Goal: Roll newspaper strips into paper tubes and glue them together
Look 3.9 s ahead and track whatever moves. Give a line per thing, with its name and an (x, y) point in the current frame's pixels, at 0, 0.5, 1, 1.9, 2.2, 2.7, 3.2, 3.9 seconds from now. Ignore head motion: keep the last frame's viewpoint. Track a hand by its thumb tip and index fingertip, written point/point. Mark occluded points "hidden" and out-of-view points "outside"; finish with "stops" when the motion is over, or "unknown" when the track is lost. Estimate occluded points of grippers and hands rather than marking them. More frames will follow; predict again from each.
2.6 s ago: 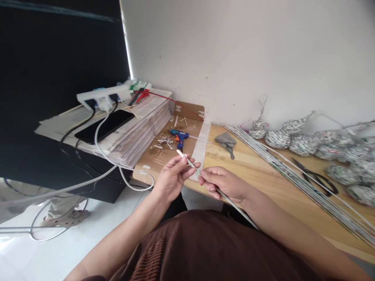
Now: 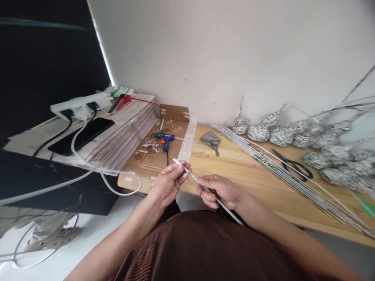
rolled newspaper tube: (221, 204) (227, 189) (269, 168) (267, 155) hidden hidden hidden hidden
left hand: (184, 167)/(183, 164) (178, 162)/(178, 160) (181, 159)/(181, 154) (183, 179)/(184, 171) (182, 175)/(183, 170) (179, 169)/(181, 166) (185, 168)/(186, 168) (180, 160)/(180, 161)
right hand: (199, 179)/(200, 193) (223, 187)/(223, 196) (261, 165)/(257, 168) (257, 148)/(258, 152) (245, 136)/(246, 134) (192, 162)/(188, 163) (193, 161)/(190, 162) (194, 159)/(191, 160)

